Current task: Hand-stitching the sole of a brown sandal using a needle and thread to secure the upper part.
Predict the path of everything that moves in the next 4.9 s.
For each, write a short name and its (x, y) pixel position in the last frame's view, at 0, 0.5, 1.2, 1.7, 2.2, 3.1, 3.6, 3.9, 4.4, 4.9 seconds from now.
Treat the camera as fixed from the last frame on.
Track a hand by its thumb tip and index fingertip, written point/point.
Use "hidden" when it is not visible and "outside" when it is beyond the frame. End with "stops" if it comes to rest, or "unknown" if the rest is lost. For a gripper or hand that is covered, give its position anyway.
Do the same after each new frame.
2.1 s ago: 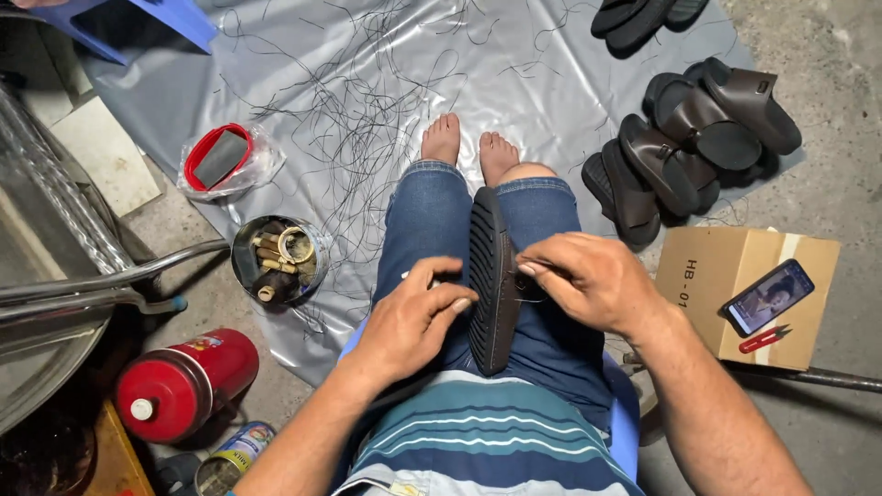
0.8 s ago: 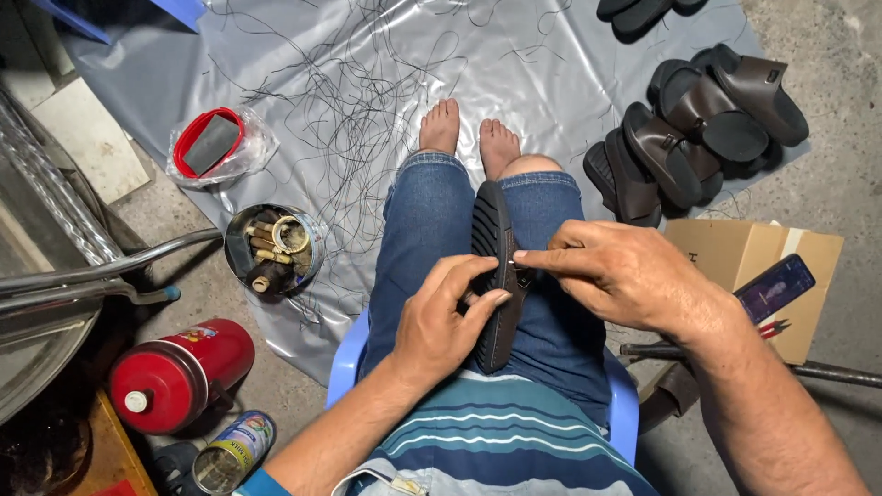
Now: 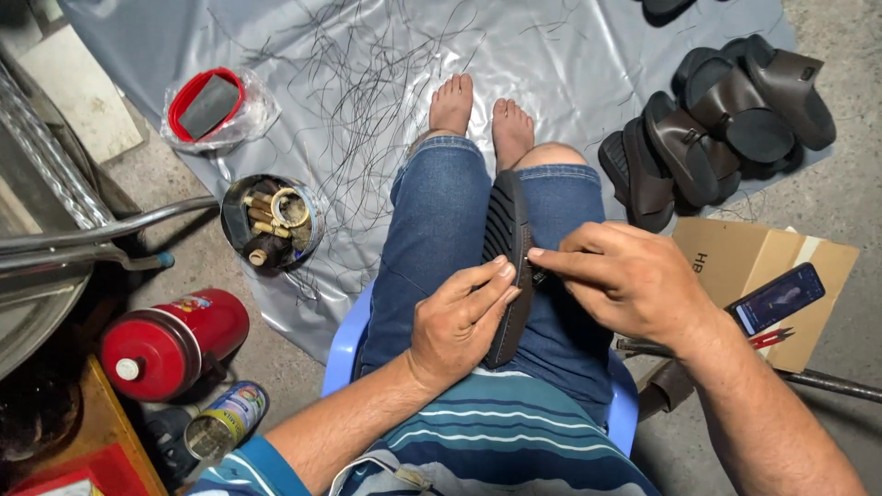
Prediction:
stitching awl needle: (543, 259) (533, 255) (572, 255) (582, 259) (583, 274) (590, 279) (581, 268) (574, 255) (562, 248) (546, 251)
black stitching thread on a small white bobbin: (485, 282) (434, 279) (495, 257) (519, 257) (474, 274) (472, 277) (430, 259) (452, 307) (305, 198) (484, 284)
left hand: (512, 293)/(512, 272) (444, 288)/(449, 282) (490, 281)/(538, 238) (532, 258)/(537, 248) (508, 301)/(518, 293) (506, 303)/(516, 295) (477, 319)/(494, 317) (494, 329)/(503, 252) (340, 193)/(357, 200) (517, 288)/(508, 257)
right hand: (563, 271)/(531, 255) (539, 277)/(531, 256) (609, 293)/(561, 247) (558, 267)/(549, 220) (556, 285)/(562, 288) (560, 281)/(558, 276) (555, 272)/(554, 261) (547, 253)/(545, 246) (593, 265)/(551, 237) (583, 264)/(531, 246)

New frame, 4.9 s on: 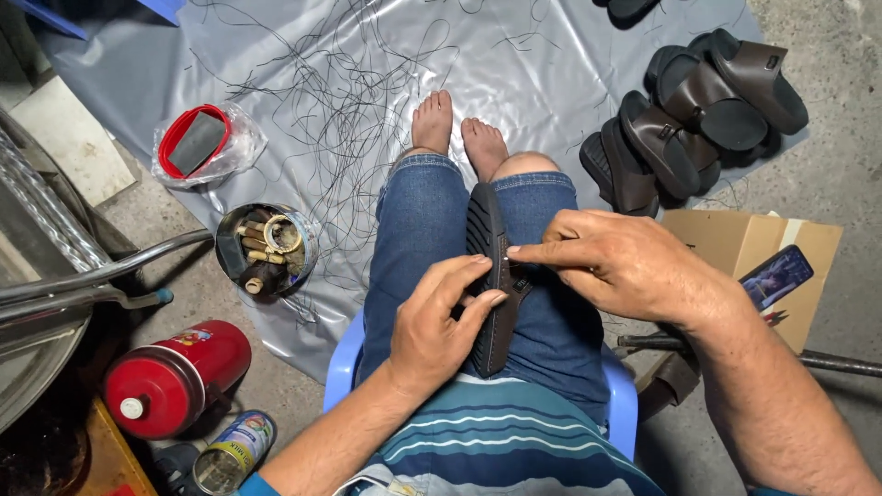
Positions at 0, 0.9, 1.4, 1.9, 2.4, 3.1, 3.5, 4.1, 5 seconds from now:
stitching awl needle: (524, 256) (520, 250) (514, 253) (579, 242) (547, 255) (576, 243) (547, 259) (551, 261) (580, 316)
black stitching thread on a small white bobbin: (466, 293) (385, 270) (469, 259) (505, 256) (459, 273) (450, 277) (397, 255) (450, 278) (369, 306)
left hand: (498, 295)/(487, 265) (450, 291)/(453, 279) (477, 277)/(482, 241) (528, 279)/(523, 236) (490, 263)/(494, 253) (488, 302)/(497, 292) (454, 297)/(468, 288) (475, 288)/(491, 249) (385, 296)/(396, 292)
right hand: (561, 266)/(509, 253) (531, 265)/(514, 248) (523, 275)/(505, 250) (619, 264)/(559, 225) (520, 268)/(508, 268) (558, 240)/(554, 253) (535, 260)/(525, 251) (519, 259)/(520, 257) (545, 314)/(545, 301)

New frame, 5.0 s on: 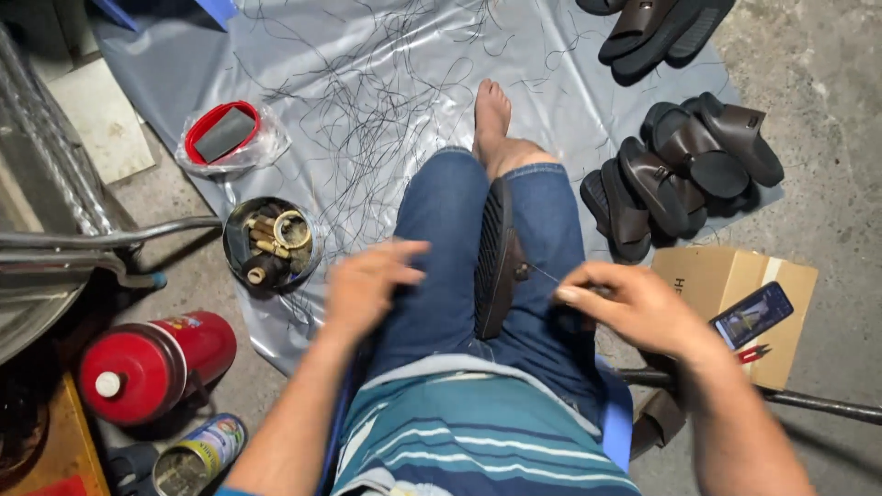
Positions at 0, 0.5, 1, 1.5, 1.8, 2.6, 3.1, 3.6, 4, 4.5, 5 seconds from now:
brown sandal with black sole: (499, 259) (495, 249) (494, 250) (492, 240) (494, 232) (496, 251) (500, 256) (507, 252) (504, 253) (499, 251) (504, 244)
stitching awl needle: (593, 289) (522, 248) (520, 246) (519, 247) (525, 241) (523, 248) (583, 244) (563, 267) (639, 256) (553, 247) (595, 232)
black stitching thread on a small white bobbin: (393, 269) (469, 272) (465, 285) (466, 272) (460, 265) (470, 246) (485, 258) (483, 255) (457, 264) (421, 248) (461, 268)
left hand: (408, 264)/(416, 264) (499, 276)/(489, 248) (495, 272)/(486, 250) (496, 275)/(492, 253) (507, 269)/(508, 250) (482, 258)/(481, 232) (506, 270)/(517, 228) (500, 260)/(507, 251) (489, 279)/(500, 269) (472, 283)/(483, 281) (504, 293)/(490, 226)
right hand: (561, 284)/(559, 277) (553, 264)/(516, 240) (548, 262)/(510, 240) (544, 260)/(509, 240) (537, 251)/(524, 241) (530, 268)/(517, 243) (614, 272)/(570, 229) (530, 261)/(529, 269) (612, 210)/(607, 201) (533, 246)/(532, 239) (568, 224)/(555, 236)

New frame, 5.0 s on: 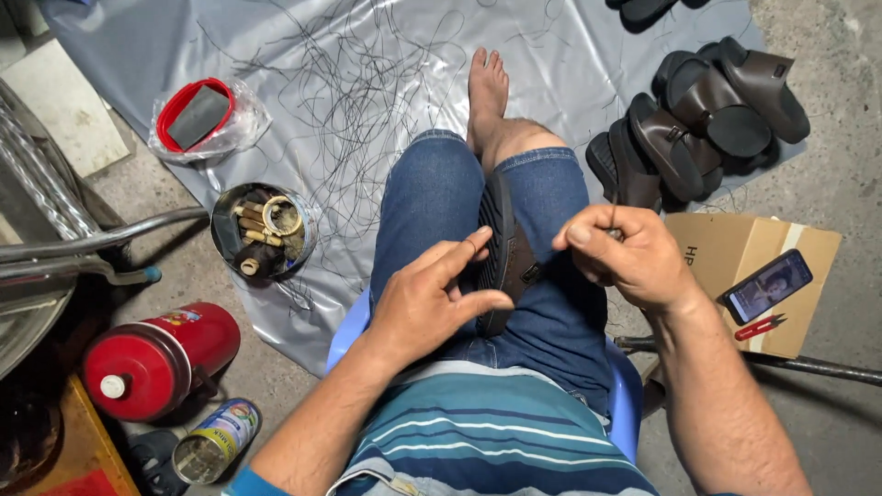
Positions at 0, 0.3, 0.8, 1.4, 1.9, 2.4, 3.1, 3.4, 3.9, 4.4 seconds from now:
brown sandal with black sole: (504, 254) (506, 253) (502, 255) (502, 256) (499, 245) (496, 235) (495, 249) (499, 253) (509, 262) (503, 252)
stitching awl needle: (606, 236) (622, 209) (563, 261) (540, 251) (533, 248) (527, 241) (526, 243) (535, 249) (594, 261) (544, 252)
black stitching thread on a small white bobbin: (458, 280) (465, 278) (462, 265) (299, 225) (443, 268) (451, 266) (458, 254) (476, 254) (503, 258) (461, 262)
left hand: (506, 308)/(488, 232) (507, 300)/(491, 231) (486, 268)/(494, 242) (383, 233)/(373, 211) (502, 275)/(501, 253) (508, 271)/(507, 249) (482, 254)/(483, 232) (475, 270)/(525, 225) (521, 254)/(528, 242) (500, 280)/(511, 266)
right hand: (575, 227)/(561, 239) (571, 229)/(581, 186) (532, 254)/(528, 252) (579, 268)/(532, 242) (559, 265)/(521, 240) (529, 246)/(529, 236) (546, 263)/(521, 240) (563, 275)/(530, 239) (575, 275)/(551, 207) (530, 267)/(530, 266)

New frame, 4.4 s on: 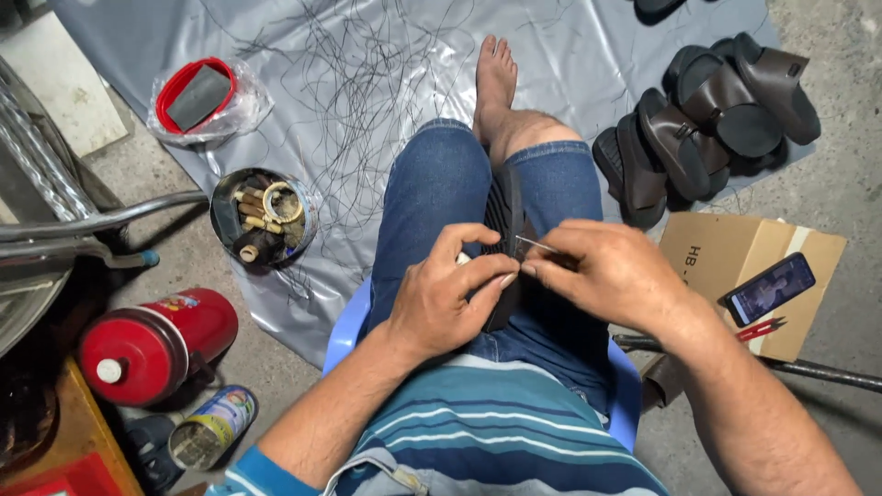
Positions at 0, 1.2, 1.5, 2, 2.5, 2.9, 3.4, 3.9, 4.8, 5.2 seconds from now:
brown sandal with black sole: (507, 248) (504, 253) (503, 245) (502, 234) (500, 226) (497, 246) stops
stitching awl needle: (549, 249) (606, 214) (542, 238) (539, 233) (530, 230) (530, 231) (528, 232) (599, 201) (565, 255) (573, 249)
black stitching thread on a small white bobbin: (464, 258) (272, 222) (474, 272) (474, 267) (477, 263) (456, 261) (448, 251) (485, 234) (472, 263) (449, 252)
left hand: (504, 277)/(515, 263) (365, 210)/(362, 226) (512, 280)/(497, 242) (513, 273)/(507, 246) (511, 270)/(508, 245) (476, 274)/(481, 256) (485, 247)/(487, 228) (486, 245)/(521, 216) (504, 255)/(514, 240) (486, 270)/(501, 237)
right hand: (534, 264)/(535, 263) (610, 229)/(574, 203) (577, 251)/(530, 230) (569, 243)/(530, 225) (540, 236)/(532, 227) (544, 247)/(527, 229) (550, 250)/(520, 225) (623, 247)/(565, 205) (541, 250)/(540, 259) (534, 261)/(528, 254)

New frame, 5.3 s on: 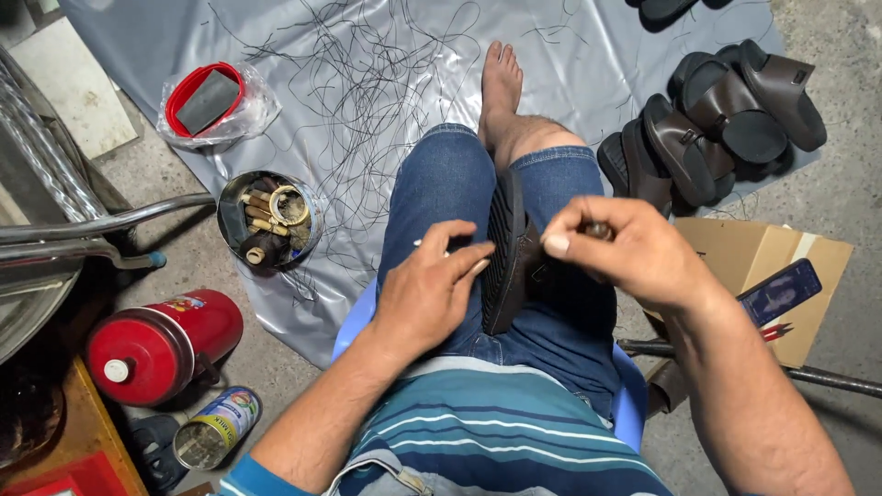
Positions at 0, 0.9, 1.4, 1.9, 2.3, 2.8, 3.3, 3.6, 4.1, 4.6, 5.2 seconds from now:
stitching awl needle: (593, 230) (613, 185) (545, 244) (546, 240) (549, 239) (549, 239) (544, 235) (542, 235) (545, 240) (624, 231) (577, 244)
black stitching thread on a small white bobbin: (425, 244) (349, 211) (480, 257) (481, 247) (488, 243) (489, 243) (486, 244) (475, 261) (469, 241) (491, 243) (485, 236)
left hand: (486, 271)/(499, 251) (384, 209)/(398, 226) (510, 272)/(516, 209) (521, 266)/(525, 209) (527, 264)/(532, 209) (527, 263)/(534, 211) (523, 262)/(529, 208) (484, 263)/(487, 255) (488, 241)/(489, 219) (514, 259)/(527, 215) (520, 228)/(521, 219)
right hand: (549, 243)/(544, 240) (613, 213)/(586, 177) (578, 264)/(536, 240) (569, 263)/(537, 233) (577, 259)/(543, 233) (581, 260)/(543, 235) (556, 247)/(538, 233) (555, 251)/(538, 233) (553, 258)/(536, 235) (654, 265)/(605, 221) (568, 238)/(555, 234)

